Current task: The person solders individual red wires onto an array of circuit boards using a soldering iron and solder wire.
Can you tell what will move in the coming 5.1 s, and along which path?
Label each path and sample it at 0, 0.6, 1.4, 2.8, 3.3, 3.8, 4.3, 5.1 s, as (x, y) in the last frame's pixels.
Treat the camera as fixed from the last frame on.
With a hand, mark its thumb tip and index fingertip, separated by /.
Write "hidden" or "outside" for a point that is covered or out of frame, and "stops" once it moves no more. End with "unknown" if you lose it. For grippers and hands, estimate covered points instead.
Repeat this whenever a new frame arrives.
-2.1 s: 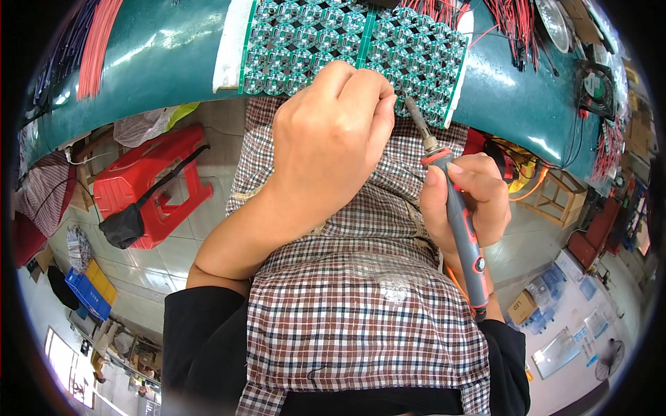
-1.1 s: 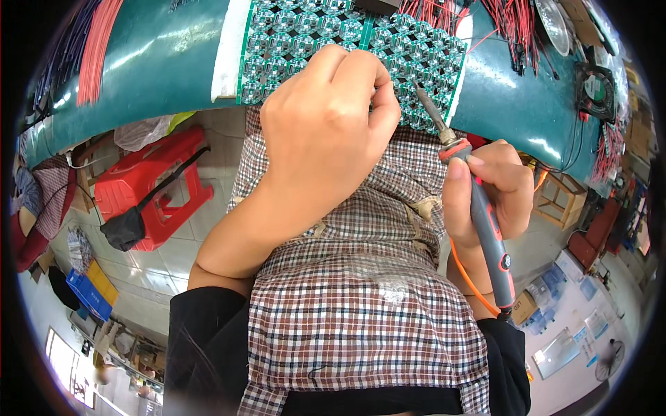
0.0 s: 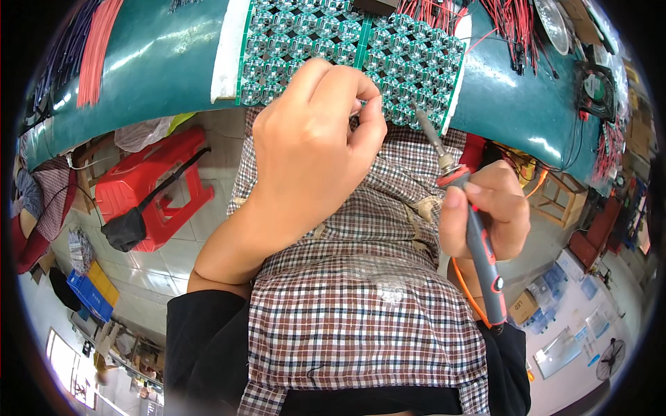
grey and red soldering iron: (470, 220) (452, 217) (486, 195) (500, 180) (487, 174) (483, 171) (490, 181) (474, 173)
thin silver solder wire: (383, 101) (393, 104) hidden hidden hidden hidden (397, 53) hidden
left hand: (367, 100)/(366, 97) (376, 112)/(374, 112) (379, 73)/(377, 68) (385, 57)/(387, 50) (396, 63)/(388, 60) (385, 63)/(386, 56) (372, 56)/(374, 49) (378, 61)/(382, 51)
right hand: (442, 182)/(477, 190) (419, 175)/(451, 181) (454, 148)/(485, 158) (465, 127)/(498, 137) (445, 124)/(481, 130) (435, 117)/(472, 118) (447, 126)/(483, 135) (428, 121)/(466, 125)

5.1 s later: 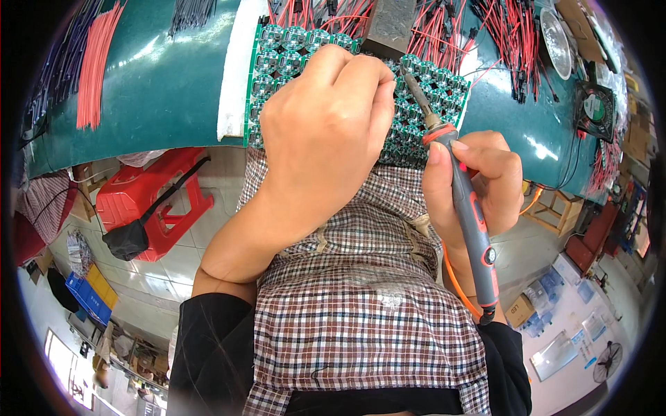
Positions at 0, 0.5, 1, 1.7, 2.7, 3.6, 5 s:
grey and red soldering iron: (463, 193) (477, 209) (465, 215) (454, 208) (455, 225) (457, 241) (446, 250)
thin silver solder wire: hidden hidden (393, 104) (400, 102) (394, 118) (392, 135) (388, 144)
left hand: (378, 87)/(382, 79) (367, 95)/(369, 92) (371, 110)/(376, 106) (382, 109)/(384, 103) (376, 127)/(379, 125) (371, 141)/(372, 138) (367, 152)/(368, 151)
right hand: (423, 145)/(457, 150) (440, 158)/(474, 170) (431, 176)/(464, 184) (415, 169)/(447, 174) (421, 187)/(454, 193) (429, 205)/(459, 212) (420, 219)/(445, 226)

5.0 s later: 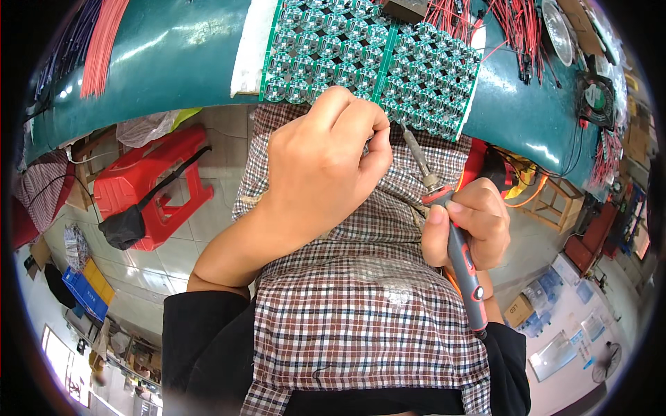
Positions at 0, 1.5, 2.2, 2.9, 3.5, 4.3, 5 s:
grey and red soldering iron: (456, 235) (441, 236) (435, 215) (455, 213) (445, 207) (438, 205) (457, 198)
thin silver solder wire: (393, 123) (372, 117) (389, 114) (377, 106) (387, 96) (384, 102) hidden
left hand: (371, 131)/(372, 129) (355, 123)/(354, 121) (377, 118)/(372, 113) (364, 113)/(358, 112) (373, 107)/(367, 106) (367, 104)/(366, 101) (372, 88)/(364, 87)
right hand: (426, 202)/(455, 207) (413, 202)/(444, 210) (404, 180)/(431, 185) (426, 170)/(454, 179) (413, 166)/(440, 173) (406, 162)/(435, 168) (422, 151)/(451, 158)

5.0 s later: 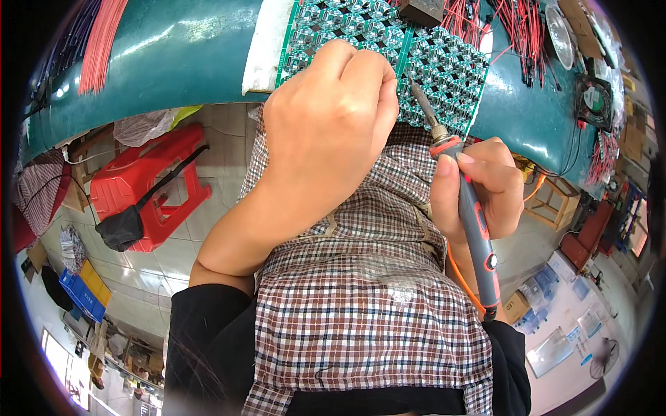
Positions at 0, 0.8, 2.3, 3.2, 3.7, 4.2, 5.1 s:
grey and red soldering iron: (468, 200) (470, 192) (485, 196) (470, 173) (481, 181) (497, 174) (479, 154)
left hand: (384, 87)/(377, 87) (381, 86)/(381, 82) (380, 74)/(381, 69) (389, 70)/(380, 70) (370, 67)/(371, 62) (383, 52)/(381, 46) (389, 50)/(382, 47)
right hand: (433, 153)/(463, 161) (431, 152)/(466, 157) (449, 147)/(480, 158) (429, 128)/(457, 132) (442, 137)/(472, 142) (459, 128)/(490, 138) (439, 106)/(471, 111)

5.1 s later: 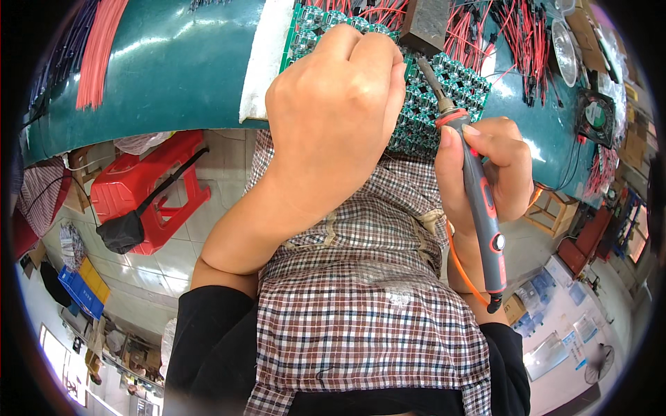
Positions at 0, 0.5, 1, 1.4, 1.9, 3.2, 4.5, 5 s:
grey and red soldering iron: (475, 179) (486, 187) (496, 191) (475, 179) (448, 180) (464, 189) (454, 179) (460, 193)
left hand: (392, 70)/(384, 68) (369, 67)/(361, 64) (367, 67)/(362, 63) (365, 63)/(360, 58) (364, 64)/(363, 59) (352, 83)/(352, 77) (345, 60)/(343, 55) (363, 71)/(364, 62)
right hand: (439, 129)/(470, 137) (452, 137)/(483, 148) (461, 145)/(493, 154) (430, 132)/(467, 140) (408, 132)/(442, 137) (425, 134)/(457, 141) (410, 129)/(445, 134) (417, 142)/(453, 150)

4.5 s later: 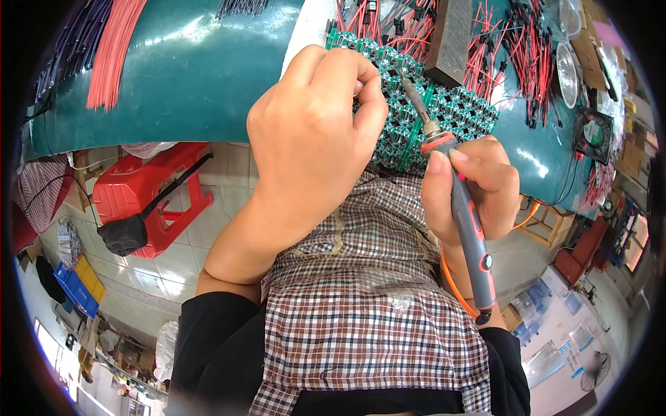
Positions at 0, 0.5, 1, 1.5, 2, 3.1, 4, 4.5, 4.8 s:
grey and red soldering iron: (461, 200) (466, 212) (458, 208) (473, 215) (463, 207) (471, 213) (481, 208) (467, 205) (464, 201)
thin silver solder wire: hidden hidden hidden (373, 84) (380, 78) (326, 67) (211, 182) (360, 85) (369, 84)
left hand: (365, 83)/(364, 78) (381, 95)/(384, 87) (384, 93)/(384, 85) (356, 88)/(356, 83) (362, 87)/(360, 81) (301, 68)/(298, 58) (34, 170)/(33, 163) (343, 98)/(342, 89) (356, 91)/(353, 84)
right hand: (423, 152)/(455, 159) (429, 165)/(462, 174) (418, 159)/(452, 165) (436, 168)/(472, 176) (419, 159)/(457, 166) (433, 166)/(468, 174) (444, 164)/(477, 175) (427, 155)/(462, 164) (422, 152)/(457, 157)

